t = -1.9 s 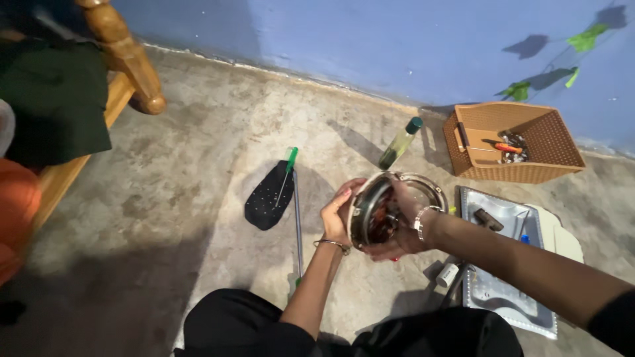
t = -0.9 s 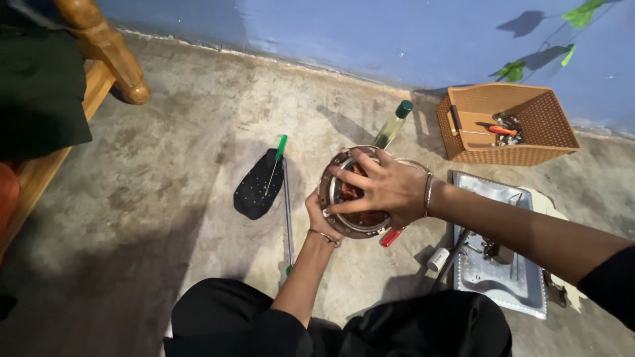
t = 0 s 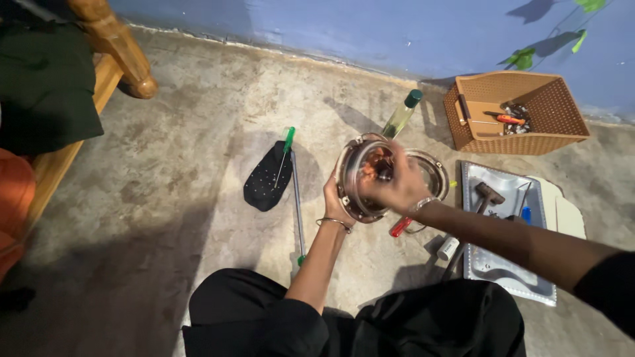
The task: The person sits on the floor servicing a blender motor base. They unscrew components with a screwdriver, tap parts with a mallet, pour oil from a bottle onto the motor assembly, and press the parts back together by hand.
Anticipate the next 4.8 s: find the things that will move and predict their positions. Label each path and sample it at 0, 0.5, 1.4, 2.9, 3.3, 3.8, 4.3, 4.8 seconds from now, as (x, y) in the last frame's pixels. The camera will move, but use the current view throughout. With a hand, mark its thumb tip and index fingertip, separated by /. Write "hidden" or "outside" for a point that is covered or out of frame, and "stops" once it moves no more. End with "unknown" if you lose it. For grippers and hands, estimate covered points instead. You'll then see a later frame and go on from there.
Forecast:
round metal motor assembly with copper windings: (370, 178) (367, 178) (367, 178) (367, 178) (368, 184) (378, 188) (366, 186) (368, 185)
right hand: (357, 193)/(362, 147) (396, 211)/(339, 189) (387, 212)/(347, 182) (397, 222)/(342, 197) (388, 205)/(359, 224) (386, 182)/(388, 179) (399, 227)/(348, 215) (376, 181)/(380, 158)

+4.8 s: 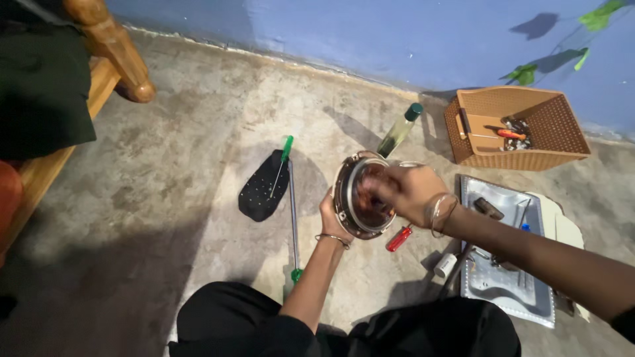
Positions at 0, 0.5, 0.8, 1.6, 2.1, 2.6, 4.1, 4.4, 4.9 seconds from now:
right hand: (374, 193)/(379, 169) (359, 218)/(368, 160) (368, 196)/(380, 168) (372, 237)/(355, 194) (374, 233)/(349, 189) (366, 226)/(353, 177) (384, 201)/(376, 213) (378, 233)/(361, 204) (371, 200)/(373, 184)

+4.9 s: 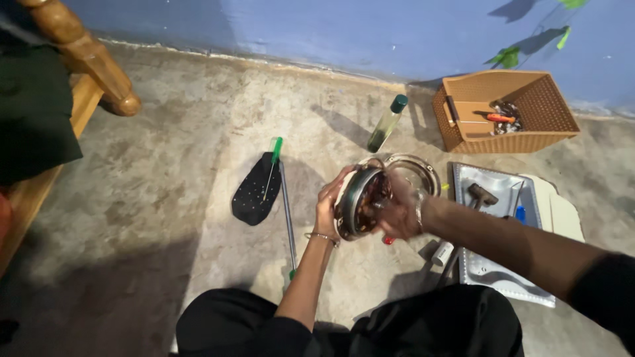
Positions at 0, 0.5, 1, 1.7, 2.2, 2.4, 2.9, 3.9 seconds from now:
round metal motor assembly with copper windings: (361, 201) (357, 196) (355, 191) (359, 197) (364, 204) (360, 200) (357, 201) (341, 207)
left hand: (337, 183)/(352, 168) (324, 186)/(343, 176) (320, 185)/(338, 175) (332, 189)/(346, 170) (343, 186)/(360, 170) (329, 190)/(347, 179) (328, 184)/(350, 175) (313, 186)/(336, 181)
right hand: (365, 195)/(367, 178) (393, 223)/(334, 222) (375, 232)/(375, 202) (344, 191)/(359, 167) (360, 193)/(364, 186) (380, 189)/(372, 204) (386, 235)/(330, 221) (342, 231)/(366, 187)

